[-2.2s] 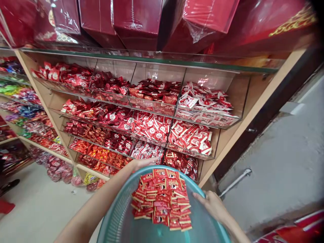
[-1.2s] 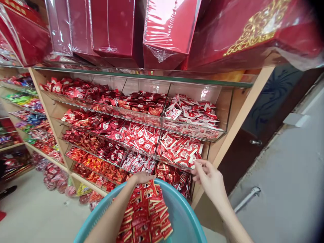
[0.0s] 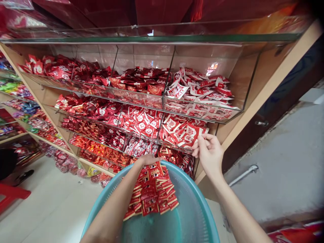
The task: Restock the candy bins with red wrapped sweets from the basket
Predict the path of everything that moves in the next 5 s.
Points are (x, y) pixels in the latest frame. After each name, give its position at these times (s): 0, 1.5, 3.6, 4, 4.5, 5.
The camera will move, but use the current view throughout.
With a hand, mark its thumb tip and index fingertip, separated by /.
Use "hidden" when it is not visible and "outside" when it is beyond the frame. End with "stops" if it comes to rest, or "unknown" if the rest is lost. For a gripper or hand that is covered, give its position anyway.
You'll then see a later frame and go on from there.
red and white candy packet: (192, 134) (180, 217) (185, 221) stops
red and white candy packet: hidden (188, 138) (193, 143) (187, 167) (172, 225) (169, 219)
right hand: (200, 138)/(200, 138) (182, 202)/(178, 207) (200, 138)/(196, 138) (194, 161)/(192, 163) (174, 209)/(171, 209) (172, 192)/(171, 196)

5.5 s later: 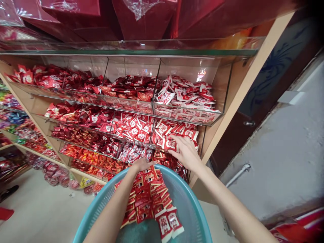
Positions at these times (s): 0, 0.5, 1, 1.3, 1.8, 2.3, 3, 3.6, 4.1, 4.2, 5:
teal plastic basket: (144, 218) (143, 223) (143, 224) (143, 224) (141, 215) (142, 216) (141, 224) (142, 228) (141, 224) (140, 222) (140, 225)
red and white candy packet: (171, 143) (170, 143) (170, 206) (169, 209) (176, 222) stops
red and white candy packet: hidden hidden hidden hidden hidden (180, 141) (169, 184) (162, 216) (163, 221) stops
right hand: (171, 150)/(169, 137) (169, 149)/(167, 135) (174, 208)/(170, 195) (171, 209)/(170, 202) (171, 196)/(172, 192) (181, 145)/(180, 139) (173, 189)/(168, 181) (162, 224)/(158, 206) (159, 191)/(163, 184) (169, 166)/(173, 166) (187, 148)/(190, 143)

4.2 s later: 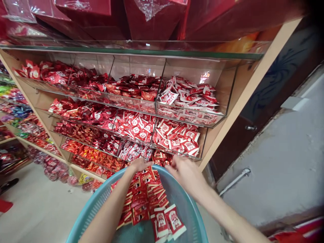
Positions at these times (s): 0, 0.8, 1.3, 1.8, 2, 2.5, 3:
red and white candy packet: hidden hidden (188, 148) (169, 194) (167, 208) (165, 208) (169, 206)
right hand: (169, 166)/(173, 165) (188, 148)/(191, 144) (188, 149)/(189, 144) (176, 196)/(174, 189) (172, 209)/(169, 199) (163, 206)/(164, 196) (185, 147)/(185, 145)

